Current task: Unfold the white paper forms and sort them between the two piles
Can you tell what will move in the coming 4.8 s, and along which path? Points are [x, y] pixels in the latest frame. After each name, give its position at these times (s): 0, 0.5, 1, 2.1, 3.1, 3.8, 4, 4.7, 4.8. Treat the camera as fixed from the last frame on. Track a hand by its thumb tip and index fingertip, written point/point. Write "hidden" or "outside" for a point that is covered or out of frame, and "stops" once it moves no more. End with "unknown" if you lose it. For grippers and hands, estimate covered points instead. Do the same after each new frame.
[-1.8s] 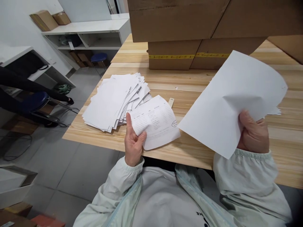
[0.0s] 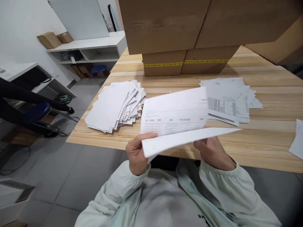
white paper form with oval stamp: [182, 139] [173, 135] [167, 120] [167, 123] [186, 147] [174, 139] [170, 139] stops
left hand: [151, 139]/[151, 132] [159, 129]/[157, 125] [160, 119]/[156, 119] [149, 106]/[147, 110] [158, 121]/[155, 121] [164, 134]/[163, 132] [157, 130]/[161, 128] [158, 129]/[161, 126] [158, 128]/[161, 125]
right hand: [186, 138]/[188, 122] [182, 131]/[176, 127] [173, 124]/[174, 119] [174, 126]/[174, 121] [205, 114]/[192, 113] [178, 123]/[181, 118] [178, 123]/[180, 116] [168, 98]/[165, 97] [160, 95]/[158, 99]

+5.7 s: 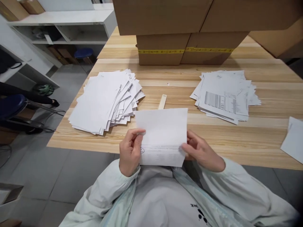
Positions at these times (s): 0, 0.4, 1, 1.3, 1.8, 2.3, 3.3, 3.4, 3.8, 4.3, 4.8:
white paper form with oval stamp: [162, 137] [190, 117] [220, 96] stops
white paper form with printed table: hidden hidden [91, 96] [91, 96] [101, 101] [72, 104] [154, 130] [151, 126] [153, 130] [152, 133] [158, 122]
white paper form with oval stamp: hidden hidden hidden hidden hidden hidden hidden hidden hidden [160, 108] [158, 121]
left hand: [140, 134]/[143, 132] [130, 130]/[131, 125] [107, 114]/[103, 106] [105, 95]/[116, 88] [107, 92]/[112, 90] [82, 70]/[71, 72] [160, 130]/[153, 121] [165, 132]/[155, 123] [162, 130]/[155, 123] [149, 124]/[147, 121] [134, 123]/[126, 109]

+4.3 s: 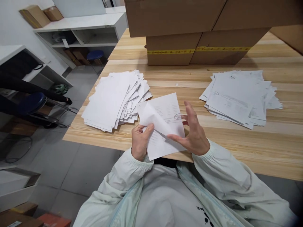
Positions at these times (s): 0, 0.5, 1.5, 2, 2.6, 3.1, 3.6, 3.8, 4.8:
white paper form with printed table: [160, 132] [167, 122] [223, 138] [217, 82] [206, 109] [168, 137] [173, 132] [173, 131] [178, 152]
white paper form with oval stamp: [168, 108] [166, 121] [161, 150] [166, 154] [165, 138] hidden hidden hidden hidden
left hand: [156, 123]/[154, 121] [142, 122]/[135, 108] [159, 129]/[153, 135] [164, 136]/[156, 142] [154, 125]/[156, 125] [150, 125]/[154, 128] [151, 126]/[155, 127] [151, 127]/[154, 127] [163, 141]/[155, 123]
right hand: [166, 137]/[182, 107] [182, 122]/[176, 121] [217, 99]/[210, 111] [222, 83]/[224, 82] [218, 114]/[206, 124] [182, 136]/[181, 142] [180, 133]/[177, 126] [178, 134]/[176, 126] [189, 138]/[192, 123]

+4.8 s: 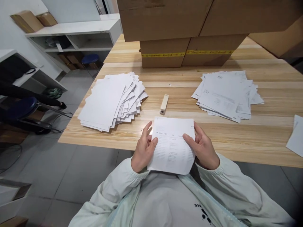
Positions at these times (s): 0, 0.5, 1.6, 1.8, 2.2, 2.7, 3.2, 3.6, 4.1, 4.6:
white paper form with printed table: [172, 144] [197, 123] [175, 135] [181, 133] [167, 147] [176, 143] [175, 135] [174, 136] [160, 133] [233, 80]
left hand: [159, 136]/[151, 122] [155, 139]/[155, 140] [153, 128]/[144, 119] [146, 133]/[142, 123] [162, 141]/[161, 132] [161, 134]/[160, 126] [161, 129]/[162, 123] [161, 128]/[162, 123] [144, 136]/[146, 132] [121, 121]/[119, 116]
right hand: [183, 133]/[185, 119] [210, 132]/[212, 126] [194, 134]/[194, 131] [197, 138]/[197, 135] [207, 138]/[189, 130] [182, 127]/[182, 120] [185, 97]/[183, 99] [148, 99]/[148, 101] [186, 117]/[179, 115] [228, 85]/[233, 84]

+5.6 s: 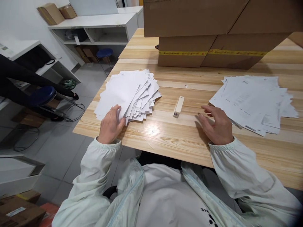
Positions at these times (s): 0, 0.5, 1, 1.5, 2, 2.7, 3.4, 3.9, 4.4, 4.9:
white paper form with printed table: [116, 96] [86, 74] [179, 126] [180, 138] [179, 138] [174, 138] [174, 137] [174, 137] [176, 141] [180, 148]
left hand: [123, 118]/[121, 107] [83, 111]/[88, 110] [152, 138]/[153, 139] [162, 131]/[152, 113] [162, 131]/[151, 114] [160, 130]/[147, 114] [159, 130]/[146, 115] [155, 127]/[148, 116] [154, 129]/[155, 122] [157, 136]/[159, 123]

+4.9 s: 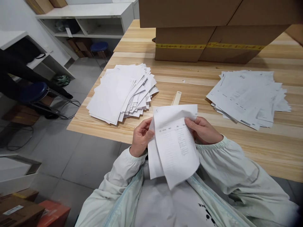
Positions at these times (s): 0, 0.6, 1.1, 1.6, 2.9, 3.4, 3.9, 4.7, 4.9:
white paper form with printed table: [176, 143] [179, 135] [196, 135] [217, 136] [222, 127] [196, 131] [262, 107] [183, 154] [182, 137]
white paper form with oval stamp: [154, 158] [152, 155] [167, 147] [170, 139] hidden hidden hidden hidden hidden
left hand: [153, 131]/[156, 119] [153, 122]/[155, 125] [158, 123]/[158, 128] [158, 122]/[155, 124] [183, 126]/[171, 114] [181, 127]/[171, 121] [184, 131]/[174, 125] [178, 129]/[172, 125] [164, 128]/[151, 113]
right hand: [183, 119]/[178, 126] [190, 120]/[187, 123] unknown

